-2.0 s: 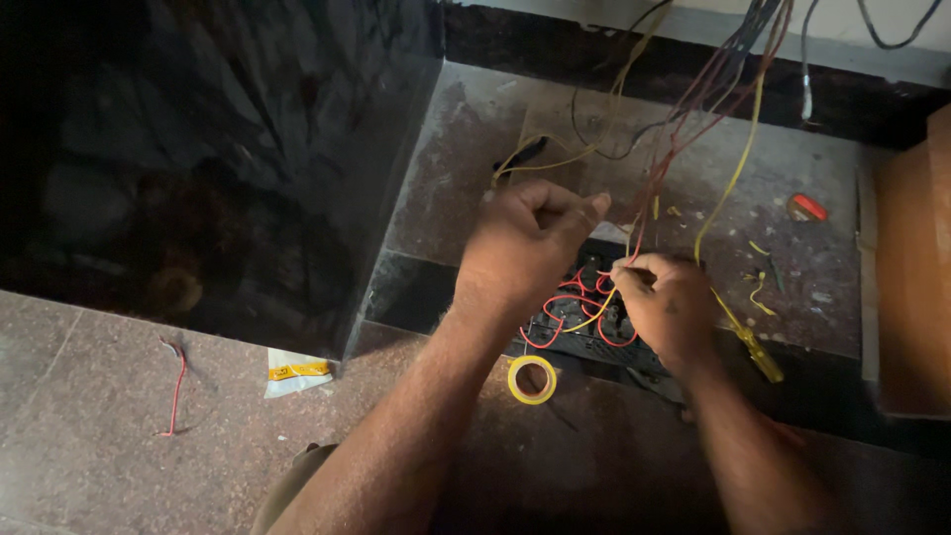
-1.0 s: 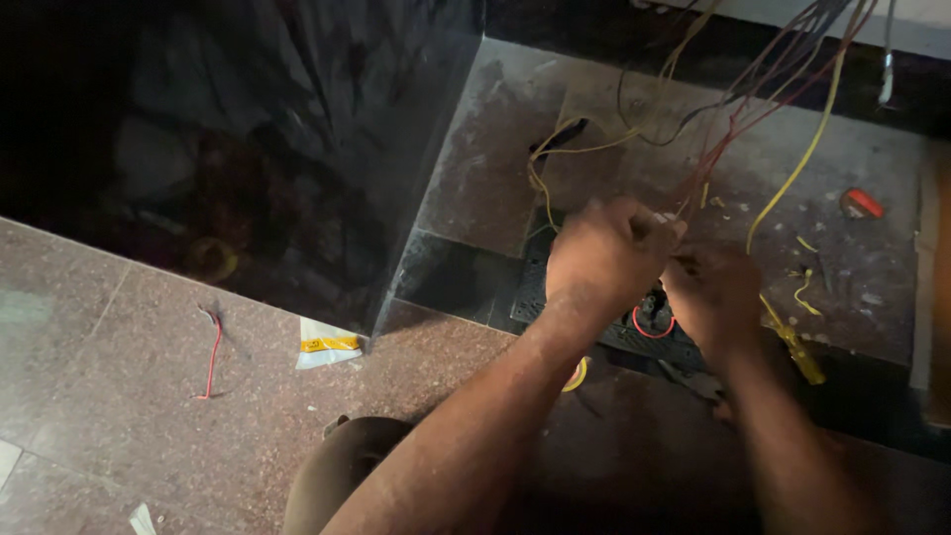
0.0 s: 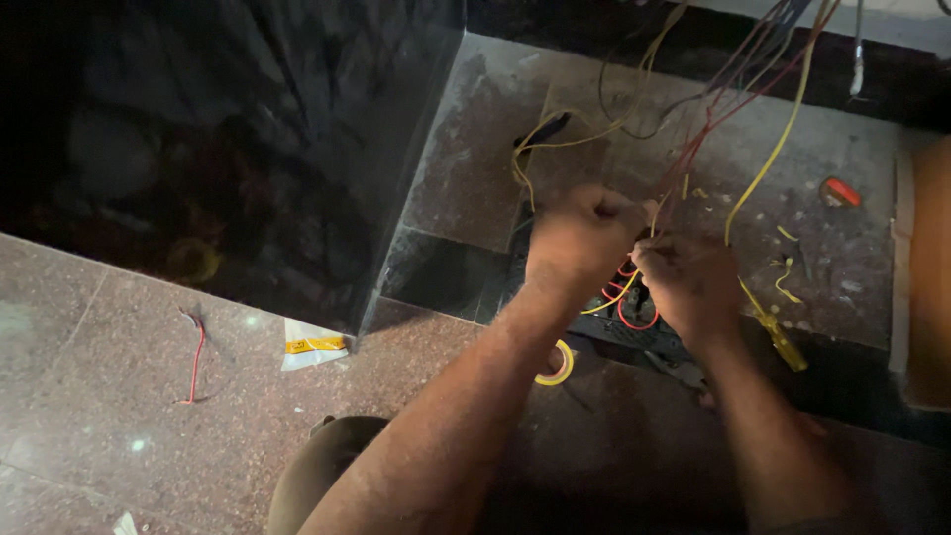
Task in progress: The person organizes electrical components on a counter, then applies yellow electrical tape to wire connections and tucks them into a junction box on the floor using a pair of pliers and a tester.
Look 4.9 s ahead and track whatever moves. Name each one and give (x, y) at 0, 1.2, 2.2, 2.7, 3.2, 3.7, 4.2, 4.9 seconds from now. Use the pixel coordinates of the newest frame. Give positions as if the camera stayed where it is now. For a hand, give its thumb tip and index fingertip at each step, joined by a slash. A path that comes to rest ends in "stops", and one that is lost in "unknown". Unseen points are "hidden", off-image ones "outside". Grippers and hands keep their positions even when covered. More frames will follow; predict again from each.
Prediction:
red-handled pliers: (707, 391) (707, 391) (707, 391) (707, 391) (728, 373) (770, 362) (739, 309) (724, 301)
long red wire: (692, 134) (707, 131) (723, 113) (712, 102) (673, 81) (693, 83) (686, 95) (675, 91)
long dark red wire: (713, 125) (740, 121) (841, 128) stops
short yellow wire: (623, 291) (634, 295) (713, 299) stops
left hand: (651, 208)/(633, 222) (647, 204)/(629, 217) (661, 226)/(658, 247) (690, 267)/(705, 258) (661, 250)/(664, 252) (663, 223)/(672, 220) (661, 232)/(651, 234) (654, 240)/(655, 239)
right hand: (642, 252)/(640, 247) (650, 255)/(651, 251) (725, 270)/(719, 262) (767, 242)/(756, 249) (711, 387)/(724, 379) (731, 386)/(756, 375) (707, 341)/(685, 327) (694, 323)/(691, 297)

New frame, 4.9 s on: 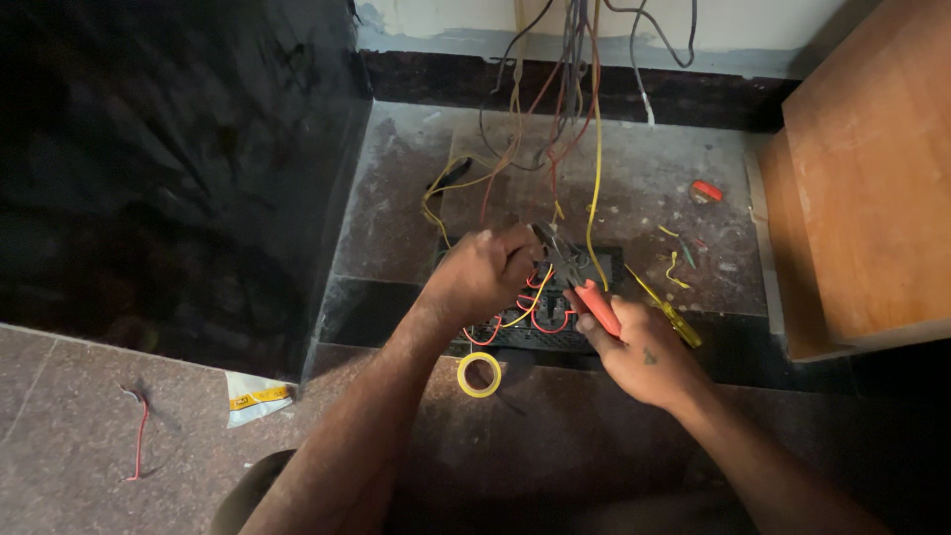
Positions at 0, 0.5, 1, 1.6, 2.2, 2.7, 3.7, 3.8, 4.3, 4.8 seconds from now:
red-handled pliers: (584, 293) (594, 289) (589, 385) (570, 410) stops
long red wire: (517, 131) (522, 131) (526, 127) (538, 119) (540, 112) (526, 104) (529, 108) (528, 109) (526, 112) (521, 115)
long dark red wire: (572, 146) (572, 146) (572, 146) (572, 146) (562, 160) (557, 160) (559, 167) (557, 169) (551, 172) (546, 173)
short yellow wire: (539, 290) (539, 290) (539, 290) (534, 320) (517, 307) stops
left hand: (528, 253)/(532, 252) (538, 256)/(539, 256) (530, 208)/(524, 225) (529, 199)/(527, 215) (532, 191)/(531, 205) (518, 185)/(518, 189) (516, 197)/(515, 202) stops
right hand: (580, 319)/(578, 297) (573, 313)/(592, 304) (622, 399)/(625, 395) (526, 290)/(549, 306) (544, 251)/(540, 254) (549, 267)/(553, 256) (546, 271)/(547, 267) (546, 271)/(550, 268) (540, 275)/(542, 265) (536, 277)/(538, 268)

